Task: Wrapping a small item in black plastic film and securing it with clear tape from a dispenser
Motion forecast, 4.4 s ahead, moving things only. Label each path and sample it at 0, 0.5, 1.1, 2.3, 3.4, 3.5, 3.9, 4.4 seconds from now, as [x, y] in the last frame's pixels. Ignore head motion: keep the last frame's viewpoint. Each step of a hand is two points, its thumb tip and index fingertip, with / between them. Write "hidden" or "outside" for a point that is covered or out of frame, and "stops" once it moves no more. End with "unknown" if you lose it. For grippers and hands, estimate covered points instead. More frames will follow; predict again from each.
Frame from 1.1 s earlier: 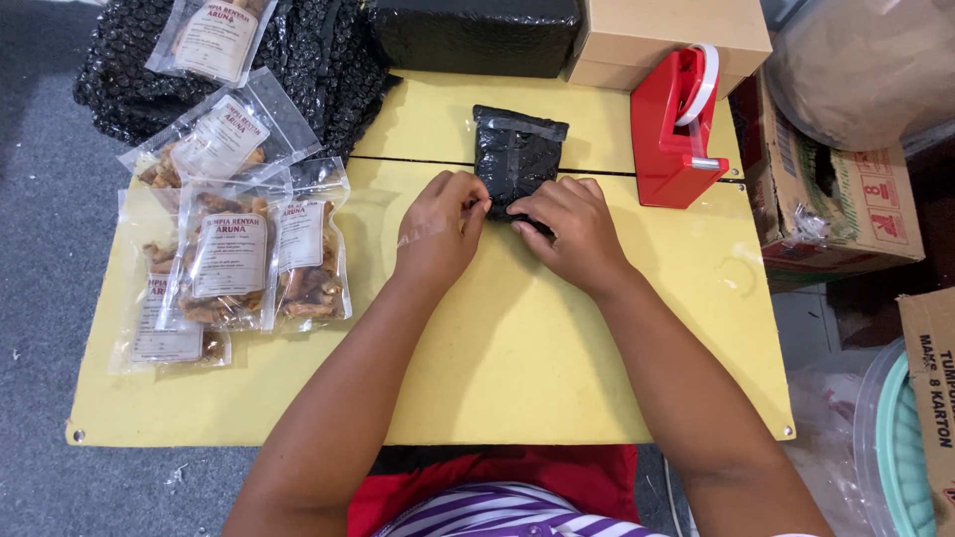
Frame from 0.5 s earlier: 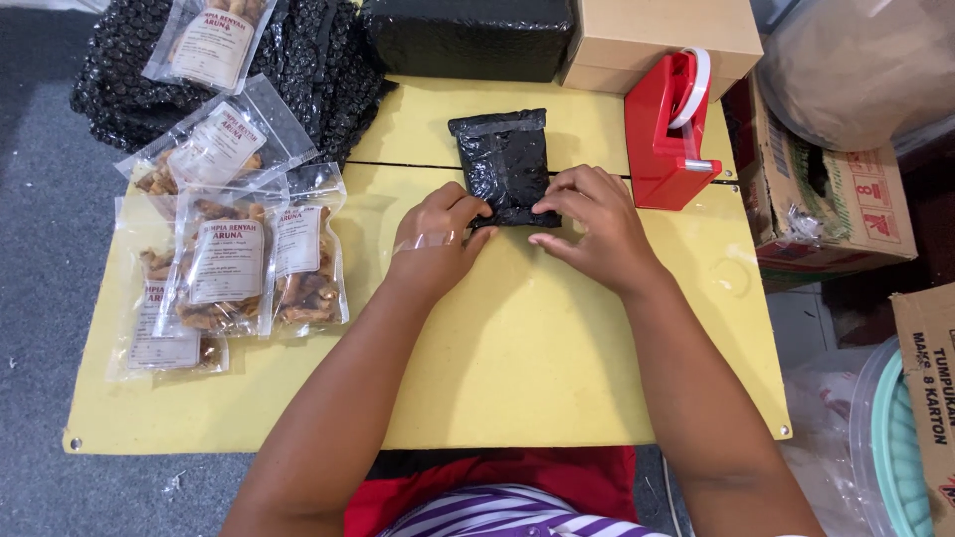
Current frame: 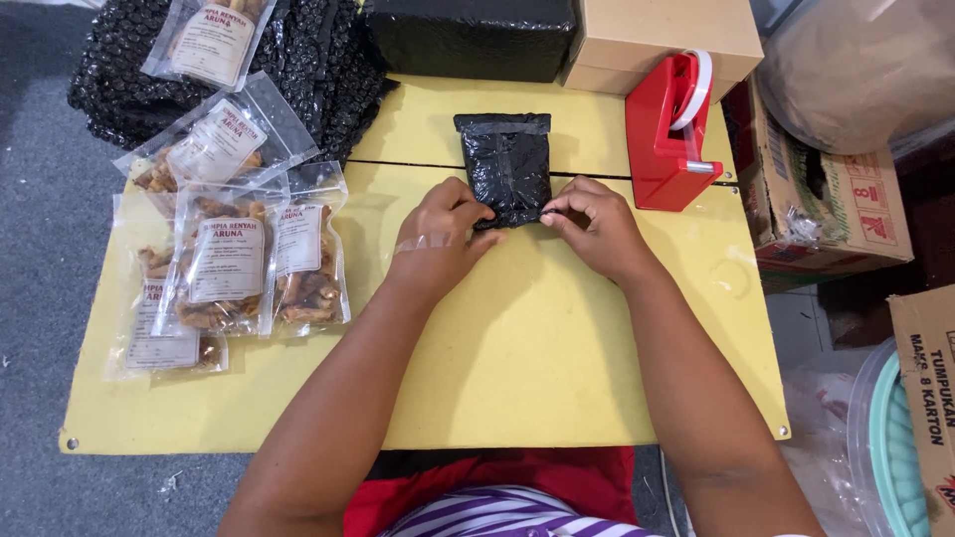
small black plastic-wrapped package: [506, 170] [501, 164] [513, 165] [511, 160] [552, 144] [562, 139] [566, 140] [534, 157]
left hand: [494, 235]/[486, 218] [498, 221]/[488, 217] [509, 229]/[504, 214] [505, 216]/[505, 214] [523, 197]/[496, 164] [530, 195]/[505, 179] [523, 199]/[514, 177] [509, 218]/[507, 202]
right hand: [544, 222]/[546, 214] [523, 219]/[531, 215] [534, 219]/[533, 214] [541, 220]/[541, 184] [549, 193]/[578, 149] [554, 196]/[573, 164] [562, 190]/[575, 168] [548, 219]/[545, 180]

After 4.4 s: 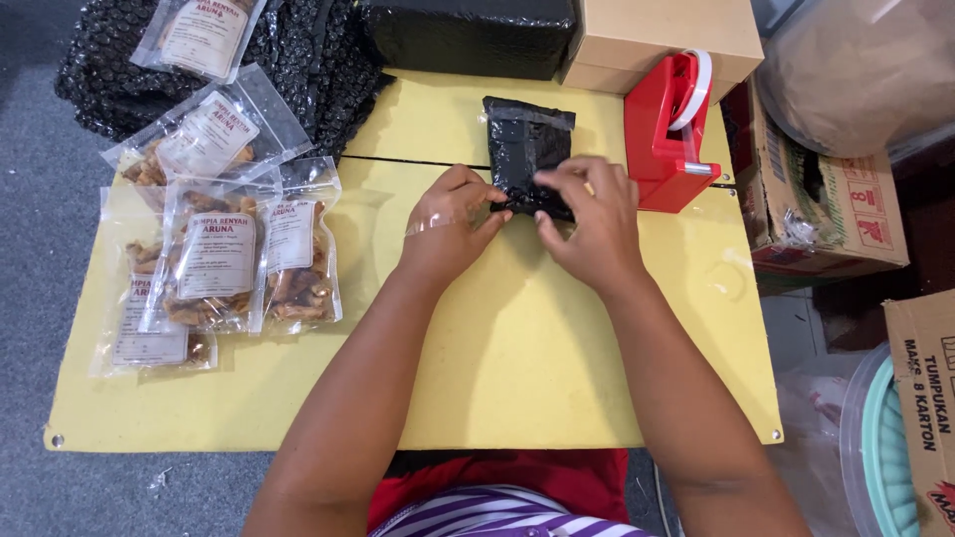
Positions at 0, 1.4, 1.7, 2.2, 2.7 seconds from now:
small black plastic-wrapped package: [528, 157] [530, 164] [532, 161] [547, 184] [522, 232]
left hand: [503, 218]/[501, 201] [504, 230]/[513, 210] [506, 225]/[514, 213] [527, 192]/[513, 184] [512, 197]/[510, 198]
right hand: [542, 219]/[540, 180] [549, 234]/[547, 213] [546, 230]/[538, 205] [568, 198]/[574, 171] [562, 190]/[552, 194]

